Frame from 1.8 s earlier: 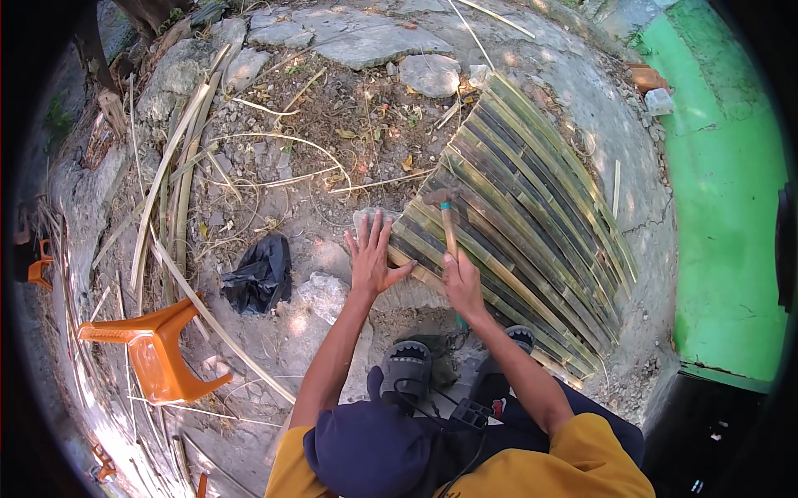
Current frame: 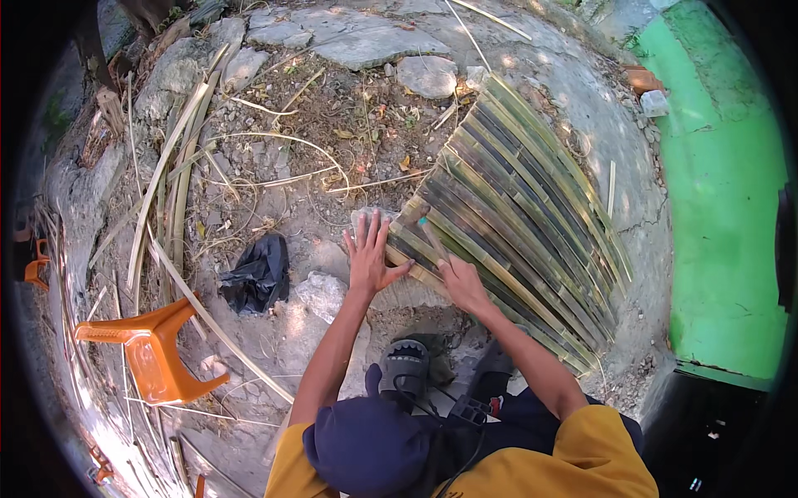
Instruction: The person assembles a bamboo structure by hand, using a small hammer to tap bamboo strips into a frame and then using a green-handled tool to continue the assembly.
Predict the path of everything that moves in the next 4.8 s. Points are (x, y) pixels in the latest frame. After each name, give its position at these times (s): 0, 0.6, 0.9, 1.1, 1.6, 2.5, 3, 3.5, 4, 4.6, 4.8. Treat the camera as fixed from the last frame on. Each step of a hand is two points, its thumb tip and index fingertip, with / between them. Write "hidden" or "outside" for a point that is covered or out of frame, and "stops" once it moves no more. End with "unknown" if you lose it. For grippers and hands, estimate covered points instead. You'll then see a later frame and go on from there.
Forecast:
small hammer with green-trimmed wooden handle: (438, 245) (428, 246) (437, 244) (437, 244) (435, 241) (444, 231) (444, 232) (442, 230) (434, 230) (438, 239) (424, 249)
right hand: (440, 258)/(446, 265) (434, 258)/(441, 264) (438, 262)/(439, 262) (442, 262)/(440, 255) (439, 258)/(440, 255) (438, 248)/(442, 247) (434, 247)/(441, 247) (435, 245)/(441, 246) (431, 246)/(438, 246) (431, 254)/(439, 251) (427, 261)/(436, 258)

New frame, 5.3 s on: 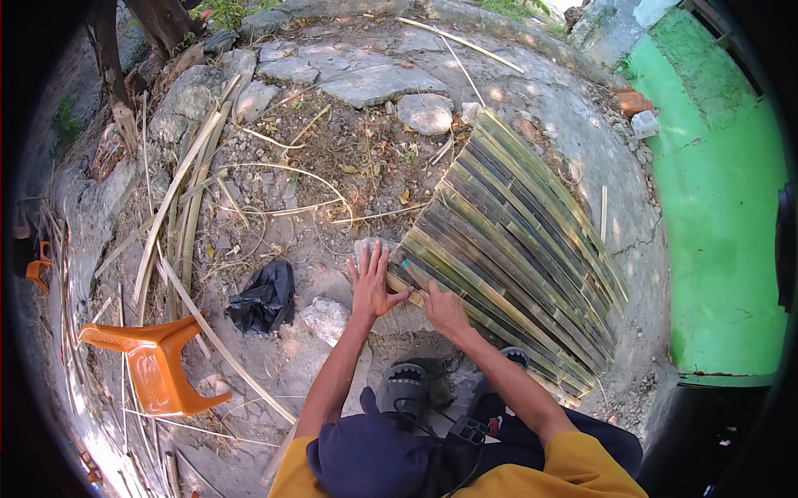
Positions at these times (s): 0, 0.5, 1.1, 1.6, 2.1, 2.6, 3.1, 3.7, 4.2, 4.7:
small hammer with green-trimmed wooden handle: (420, 279) (421, 280) (422, 278) (434, 272) (429, 273) (429, 287) (415, 302) (427, 284) (435, 265) (427, 266)
left hand: (410, 289)/(384, 244) (408, 289)/(378, 245) (377, 311)/(354, 289) (377, 312)/(354, 290) (376, 312)/(354, 289) (385, 292)/(359, 277) (386, 298)/(367, 275) (384, 297)/(376, 279) (387, 294)/(377, 266) (387, 294)/(378, 265)
right hand: (424, 289)/(433, 288) (422, 294)/(431, 292) (425, 289)/(429, 290) (437, 279)/(437, 289) (431, 284)/(435, 290) (434, 297)/(439, 293) (426, 312)/(429, 304) (432, 297)/(434, 297) (435, 275)/(436, 281) (430, 274)/(432, 280)

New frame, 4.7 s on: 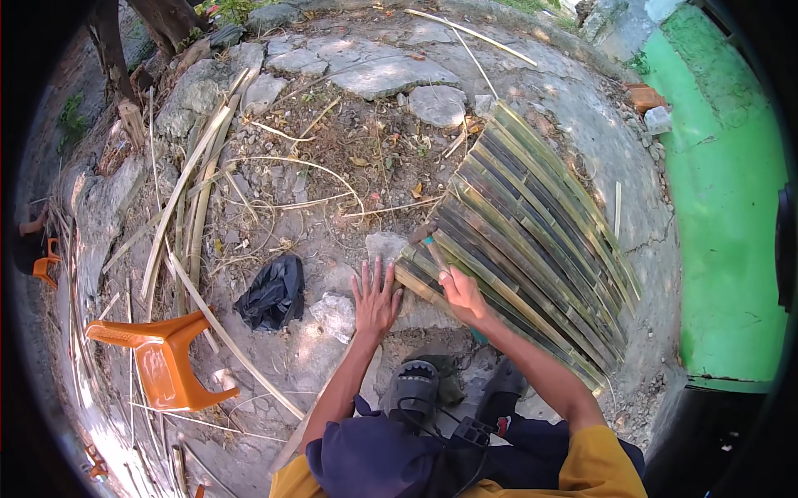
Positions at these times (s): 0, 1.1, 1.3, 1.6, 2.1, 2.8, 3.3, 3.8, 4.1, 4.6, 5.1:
small hammer with green-trimmed wooden handle: (440, 260) (440, 270) (452, 256) (450, 260) (443, 271) (435, 277) (430, 290) (432, 280) (431, 278) (427, 288) (455, 282)
right hand: (443, 269)/(445, 275) (444, 275)/(451, 280) (449, 270)/(456, 278) (447, 279)/(454, 285) (443, 284)/(448, 286) (437, 291)/(442, 291) (436, 297)/(445, 292) (435, 296)/(445, 292) (436, 290)/(445, 284) (434, 298)/(443, 291) (451, 290)/(455, 291)

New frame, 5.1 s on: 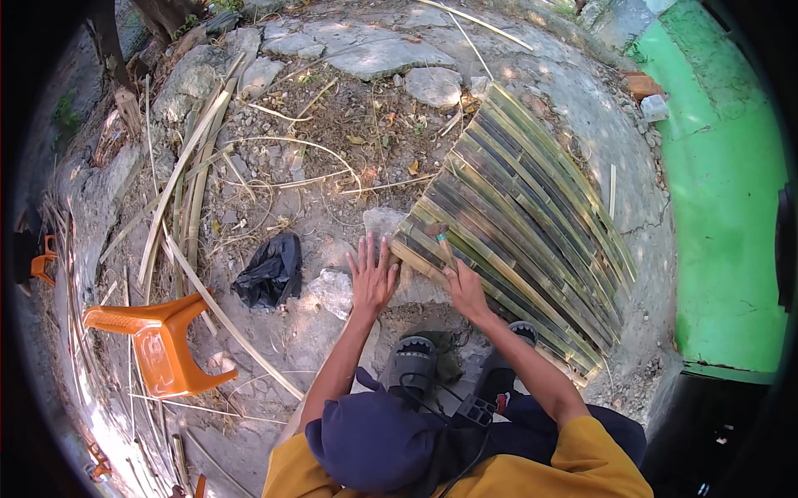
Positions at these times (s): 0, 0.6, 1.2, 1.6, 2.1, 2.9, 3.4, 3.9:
small hammer with green-trimmed wooden handle: (450, 256) (424, 253) (422, 283) (420, 286) (418, 279) (431, 241) (420, 281) (417, 278)
right hand: (446, 265)/(450, 266) (429, 262)/(434, 257) (432, 289)/(428, 275) (435, 285)/(420, 272) (433, 280)/(423, 266) (433, 250)/(432, 246) (437, 282)/(422, 266) (431, 280)/(416, 264)

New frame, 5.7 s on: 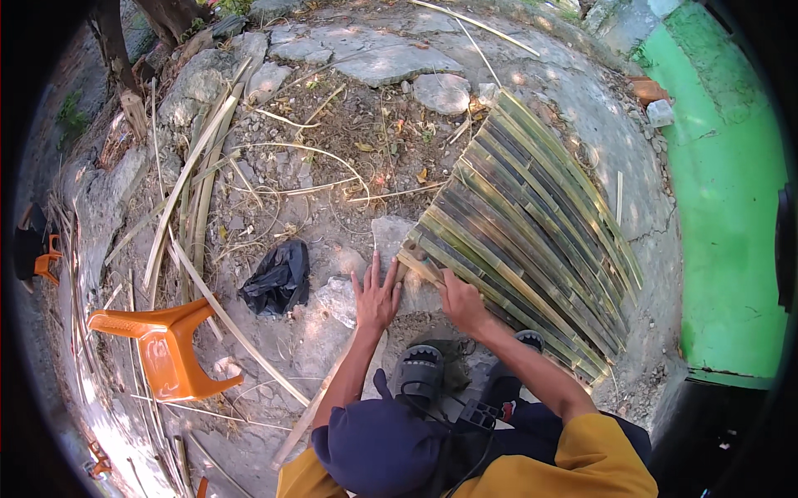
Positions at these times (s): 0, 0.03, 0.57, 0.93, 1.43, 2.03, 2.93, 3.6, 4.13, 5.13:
small hammer with green-trimmed wooden handle: (433, 268) (436, 271) (428, 267) (427, 266) (462, 234) (603, 295) (545, 334) (436, 255) (432, 253) (440, 254)
right hand: (438, 283)/(443, 276) (438, 284)/(444, 276) (430, 278)/(436, 275) (426, 277)/(434, 276) (466, 242)/(473, 248) (604, 300)/(611, 303) (545, 339)/(541, 339) (438, 262)/(443, 262) (430, 262)/(440, 259) (440, 256)/(450, 255)

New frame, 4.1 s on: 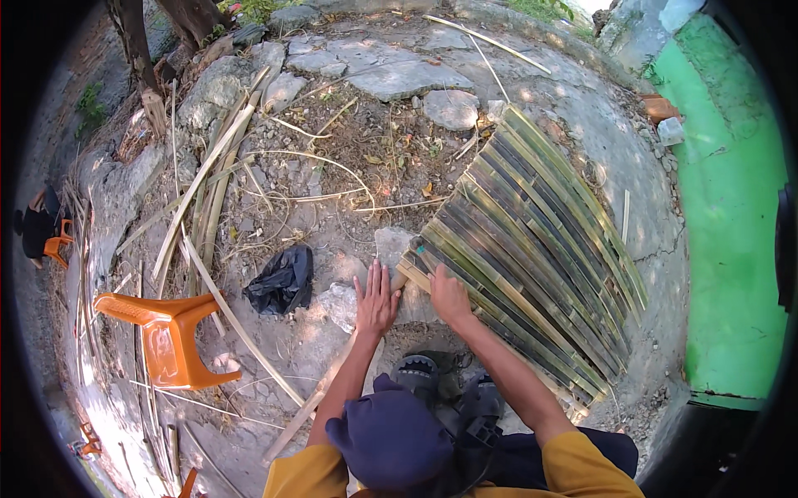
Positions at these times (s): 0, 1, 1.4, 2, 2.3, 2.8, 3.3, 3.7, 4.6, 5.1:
small hammer with green-trimmed wooden handle: (433, 264) (440, 265) (440, 239) (436, 232) (436, 270) (454, 255) (485, 232) (439, 255) (443, 275) (442, 269)
right hand: (430, 272)/(441, 271) (440, 267)/(450, 266) (438, 254)/(447, 254) (436, 245)/(445, 245) (434, 273)/(445, 274) (447, 268)/(454, 271) (459, 250)/(461, 252) (444, 261)/(450, 265) (445, 287)/(452, 292) (448, 280)/(454, 281)

